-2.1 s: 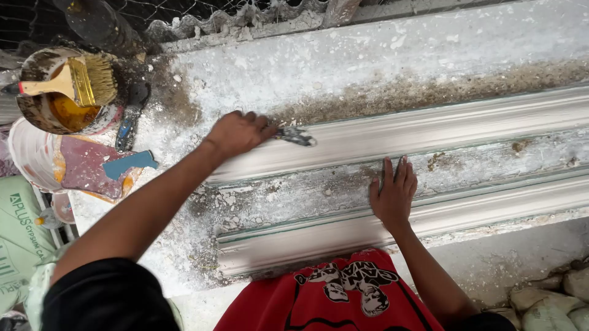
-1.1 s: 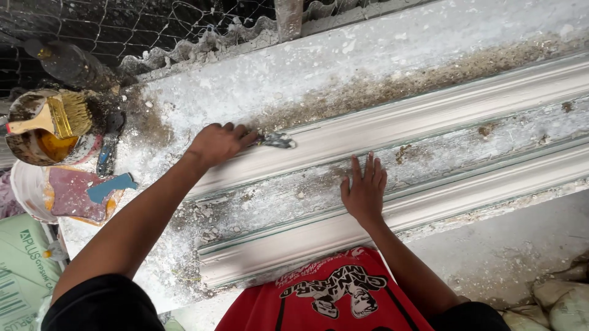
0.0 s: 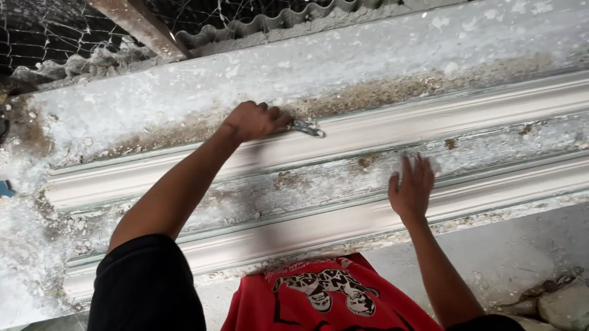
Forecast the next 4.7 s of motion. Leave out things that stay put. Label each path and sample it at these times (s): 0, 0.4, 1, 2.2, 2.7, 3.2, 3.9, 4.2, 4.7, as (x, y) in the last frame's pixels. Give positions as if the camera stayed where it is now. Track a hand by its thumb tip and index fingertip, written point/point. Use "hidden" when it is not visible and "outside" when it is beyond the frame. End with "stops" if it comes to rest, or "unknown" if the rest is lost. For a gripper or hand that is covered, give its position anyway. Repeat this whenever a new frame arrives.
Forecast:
metal putty knife: (301, 126) (271, 135) (377, 110) (395, 114) (422, 113) (480, 106) (529, 107) (476, 112) outside
left hand: (279, 128)/(291, 116) (240, 134)/(257, 125) (353, 112)/(363, 103) (373, 107)/(393, 103) (395, 110)/(411, 102) (446, 100)/(471, 95) (502, 101)/(510, 99) (451, 107)/(466, 101) (566, 89)/(567, 87)
right hand: (397, 173)/(409, 154) (400, 172)/(409, 157) (384, 178)/(399, 157) (512, 155)/(525, 136) (498, 158)/(515, 137) (532, 168)/(544, 145) outside outside (542, 172)/(549, 154)

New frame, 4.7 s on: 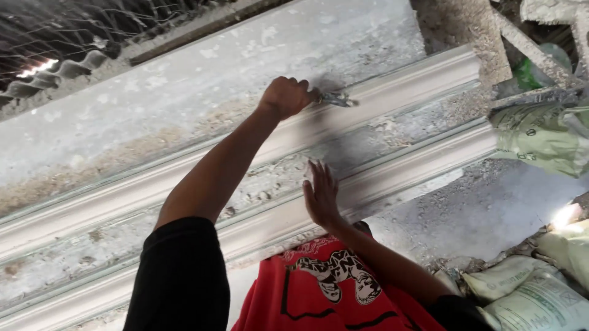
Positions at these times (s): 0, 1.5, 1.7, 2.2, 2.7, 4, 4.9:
metal putty knife: (329, 98) (376, 91) (364, 97) (376, 92) (392, 85) (350, 46) (403, 18)
left hand: (305, 98)/(311, 94) (349, 91)/(363, 80) (341, 99)/(352, 87) (356, 95)/(364, 84) (373, 89)/(377, 79) (345, 46)/(325, 57) (393, 26)/(382, 29)
right hand: (306, 181)/(314, 161) (400, 140)/(408, 120) (401, 141)/(410, 120) (401, 140)/(411, 120) (398, 140)/(408, 120) stops

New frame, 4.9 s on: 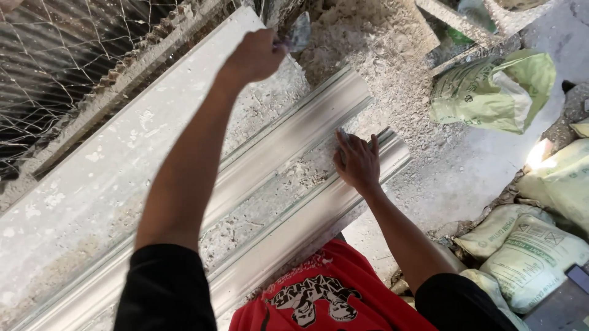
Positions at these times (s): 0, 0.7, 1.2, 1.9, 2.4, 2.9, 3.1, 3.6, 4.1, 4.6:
metal putty knife: (293, 39) (299, 77) (266, 42) outside outside outside outside outside outside outside
left hand: (285, 51)/(277, 55) (291, 78)/(291, 77) (255, 58)/(253, 59) outside outside outside outside outside outside outside
right hand: (338, 151)/(339, 128) (334, 152)/(335, 128) (331, 152)/(331, 129) (316, 172)/(309, 163) (168, 324)/(166, 321) outside outside outside outside outside

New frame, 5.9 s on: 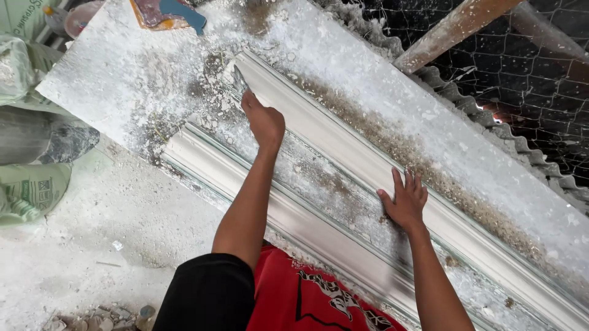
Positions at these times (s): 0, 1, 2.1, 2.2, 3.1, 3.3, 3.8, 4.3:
metal putty knife: (241, 83) (241, 110) (284, 112) (288, 108) (286, 110) (271, 98) (279, 104) (287, 109)
left hand: (263, 108)/(247, 90) (249, 116)/(228, 100) (262, 114)/(274, 107) (263, 109)/(275, 107) (260, 112)/(269, 113) (243, 96)/(254, 99) (253, 103)/(262, 105) (262, 107)/(271, 109)
right hand: (378, 191)/(395, 169) (376, 190)/(392, 167) (364, 221)/(374, 214) (362, 222)/(372, 216) (358, 225)/(366, 218) (357, 224)/(365, 217) (353, 224)/(363, 218) (351, 225)/(360, 218)

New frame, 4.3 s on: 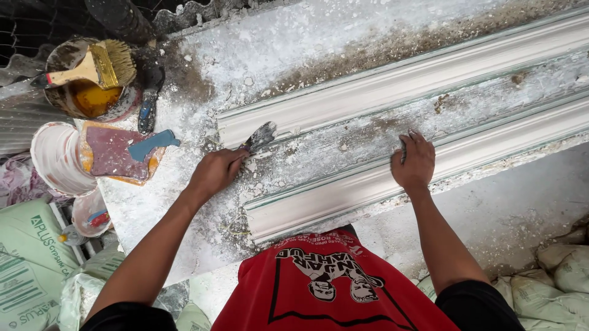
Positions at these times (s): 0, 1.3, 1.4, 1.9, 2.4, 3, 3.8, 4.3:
metal putty knife: (257, 140) (356, 110) (351, 111) (386, 101) (400, 97) (435, 88) (436, 88) (467, 82)
left hand: (241, 160)/(248, 153) (342, 130)/(344, 125) (339, 130)/(342, 124) (375, 121)/(379, 115) (387, 114)/(389, 109) (417, 109)/(419, 101) (421, 110)/(424, 102) (456, 104)/(458, 98)
right hand: (400, 151)/(402, 137) (394, 152)/(398, 138) (394, 153)/(397, 138) (391, 153)/(395, 139) (382, 158)/(388, 141) (544, 99)/(559, 83) stops

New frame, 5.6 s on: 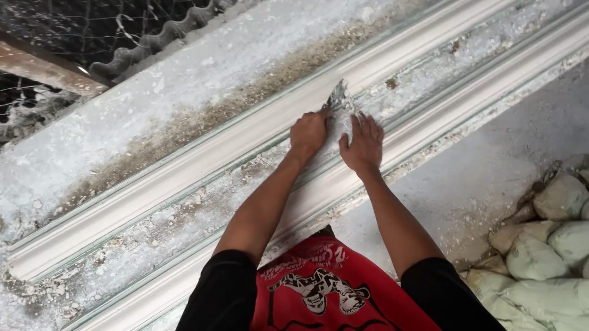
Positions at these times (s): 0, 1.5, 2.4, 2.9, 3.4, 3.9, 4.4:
metal putty knife: (334, 99) (378, 99) (434, 81) (446, 82) (481, 63) (462, 76) (489, 70)
left hand: (326, 120)/(330, 115) (367, 125)/(370, 111) (421, 107)/(421, 94) (436, 109)/(436, 94) (468, 90)/(464, 84) (454, 101)/(453, 93) (476, 98)/(476, 90)
right hand: (343, 135)/(353, 114) (472, 92)/(479, 70) (542, 72)/(557, 48) (531, 74)/(543, 49) (505, 88)/(521, 61) outside outside

